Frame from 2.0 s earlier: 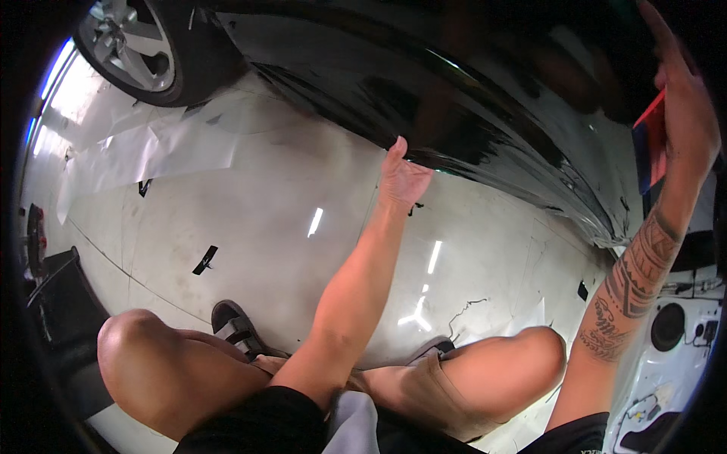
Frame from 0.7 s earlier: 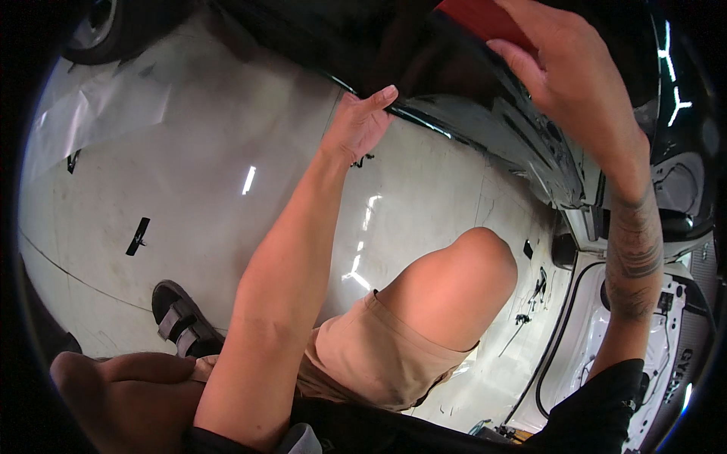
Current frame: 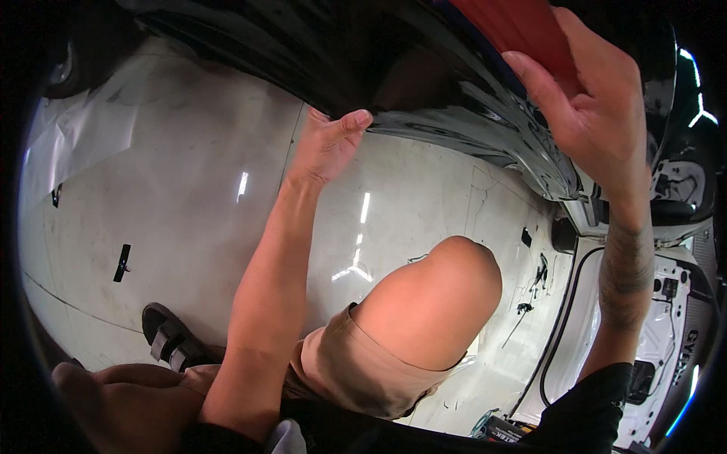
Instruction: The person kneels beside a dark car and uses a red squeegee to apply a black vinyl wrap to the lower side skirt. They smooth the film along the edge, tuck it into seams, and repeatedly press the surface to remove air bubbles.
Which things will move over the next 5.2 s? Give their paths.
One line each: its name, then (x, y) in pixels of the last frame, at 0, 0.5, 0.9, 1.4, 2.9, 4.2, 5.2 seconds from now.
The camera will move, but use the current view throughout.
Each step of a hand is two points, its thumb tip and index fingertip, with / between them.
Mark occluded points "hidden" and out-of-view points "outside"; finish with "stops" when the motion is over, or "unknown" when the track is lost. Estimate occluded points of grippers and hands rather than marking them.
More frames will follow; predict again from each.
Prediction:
red squeegee with blue felt edge: (525, 34) (464, 55) (492, 101) (413, 37) (375, 34) outside (287, 40)
black vinyl wrap film: (409, 79) (396, 79) (399, 72) (382, 66) (377, 59) (382, 58) (372, 78)
left hand: (370, 112)/(354, 93) (360, 113)/(356, 79) (365, 100)/(356, 69) (361, 103)/(352, 85) (359, 102)/(353, 102) (346, 93)/(338, 107) (355, 89)/(342, 125)
right hand: (524, 64)/(531, 37) (481, 85)/(481, 69) (510, 126)/(505, 103) (447, 76)/(440, 56) (412, 60)/(407, 49) outside (328, 44)/(321, 33)

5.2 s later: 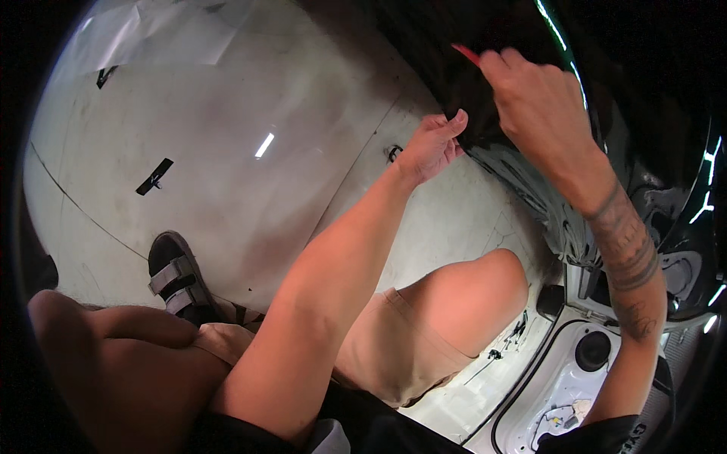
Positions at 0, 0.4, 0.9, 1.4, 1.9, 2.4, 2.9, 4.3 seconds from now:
red squeegee with blue felt edge: (469, 56) (455, 34) (442, 29) (464, 1) (573, 94) (581, 114) (504, 94) (495, 107)
black vinyl wrap film: (483, 108) (477, 95) (471, 84) (480, 81) (498, 114) (500, 111) (490, 116) (516, 90)
left hand: (465, 110)/(443, 134) (464, 105)/(443, 125) (467, 100)/(449, 120) (450, 96)/(440, 110) (463, 102)/(445, 114) (447, 98)/(443, 107) (460, 98)/(454, 117) (474, 84)/(470, 98)
right hand: (499, 80)/(498, 69) (486, 56)/(481, 45) (477, 39)/(478, 36) (503, 22)/(496, 8) (578, 126)/(571, 107) (578, 139)/(581, 131) (523, 121)/(522, 111) (513, 135)/(511, 125)

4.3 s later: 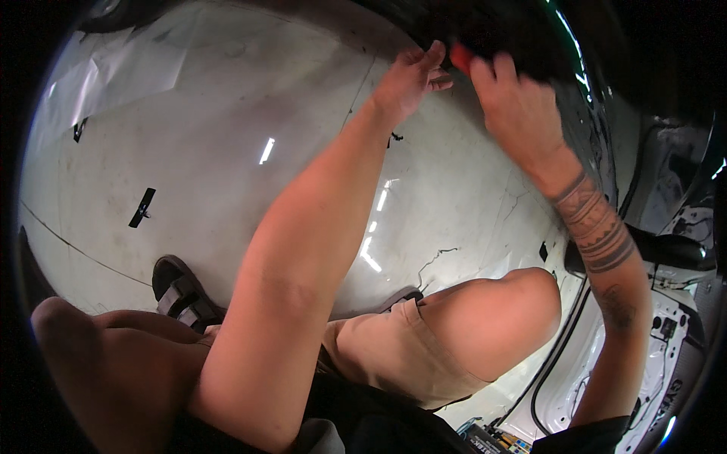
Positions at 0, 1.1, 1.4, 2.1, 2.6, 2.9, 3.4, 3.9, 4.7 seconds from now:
red squeegee with blue felt edge: (462, 59) (421, 20) (439, 50) (391, 46) (504, 112) (481, 106) (449, 13) outside outside
black vinyl wrap film: (488, 40) (494, 31) (494, 31) (494, 31) (494, 31) (459, 8) outside outside outside
left hand: (438, 41)/(442, 58) (438, 20)/(433, 19) (443, 39)/(443, 36) (411, 45)/(397, 36) (425, 73)/(427, 32) outside outside/(352, 6) outside outside
right hand: (490, 86)/(485, 75) (497, 212)/(488, 188) (486, 223)/(476, 211) (480, 231)/(468, 221) (480, 111)/(490, 56) (467, 112)/(468, 94) (436, 47)/(444, 15) (354, 2)/outside outside

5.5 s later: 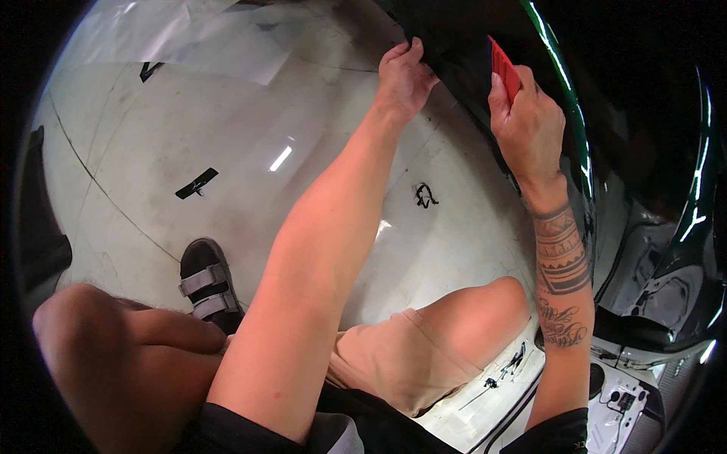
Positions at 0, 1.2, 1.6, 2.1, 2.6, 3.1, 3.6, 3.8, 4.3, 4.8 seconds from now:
red squeegee with blue felt edge: (503, 72) (445, 35) (423, 91) (418, 145) (453, 162) outside outside stops
black vinyl wrap film: (477, 74) (500, 48) (507, 120) (507, 120) (507, 120) (507, 120) (507, 120) (507, 120) (527, 54) (474, 24)
left hand: (420, 36)/(428, 37) (410, 44)/(416, 45) (329, 66)/(340, 65) (355, 138)/(344, 139) (531, 205)/(552, 208) unknown
right hand: (494, 78)/(509, 82) (445, 62)/(455, 55) (446, 90)/(452, 93) (479, 168)/(467, 161) (543, 216)/(525, 189) (521, 324)/(525, 267) (531, 228)/(529, 222) (549, 237)/(546, 234) (563, 252)/(567, 248) (506, 319)/(507, 315)

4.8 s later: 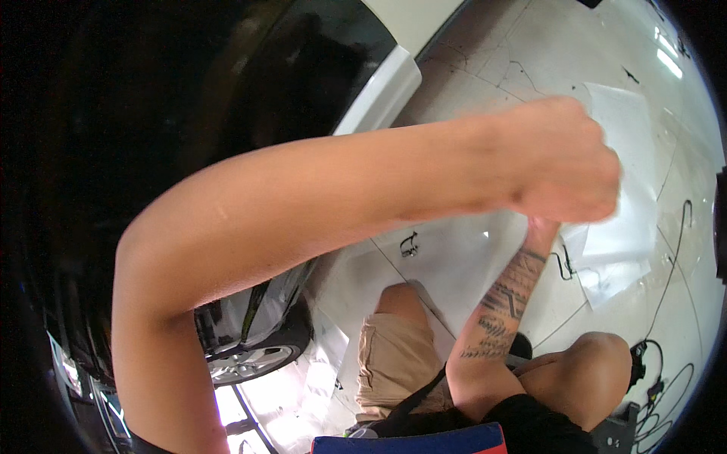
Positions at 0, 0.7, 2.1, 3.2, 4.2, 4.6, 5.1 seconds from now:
black vinyl wrap film: (295, 272) (401, 205) (446, 211) (402, 166) (375, 159) (360, 157) (351, 158)
left hand: (553, 196)/(554, 179) (593, 171)/(598, 164) (594, 331)/(598, 324) (543, 17)/(517, 2) outside outside outside
right hand: (526, 177)/(527, 167) (562, 179)/(572, 167) (600, 244)/(604, 235) (544, 89)/(538, 90) (503, 51)/(498, 53) (495, 41)/(486, 46) (488, 34)/(480, 40)

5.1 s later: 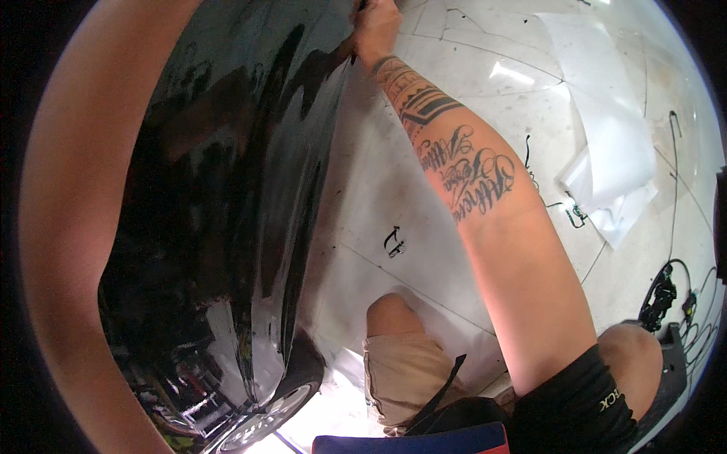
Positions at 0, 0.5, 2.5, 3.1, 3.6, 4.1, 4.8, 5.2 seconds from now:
red squeegee with blue felt edge: (409, 443) (409, 443) (288, 282) (339, 91) (373, 119) (273, 331) (410, 61) (361, 48)
black vinyl wrap film: (278, 182) (285, 194) (287, 203) (287, 194) (285, 203) (284, 199) (282, 191) (283, 184)
right hand: outside/(366, 0) (574, 392)/(573, 332) (289, 282)/(289, 275) (322, 102)/(335, 88) (347, 128)/(361, 117) (279, 327)/(278, 317) (368, 74)/(384, 60) (346, 61)/(356, 47)

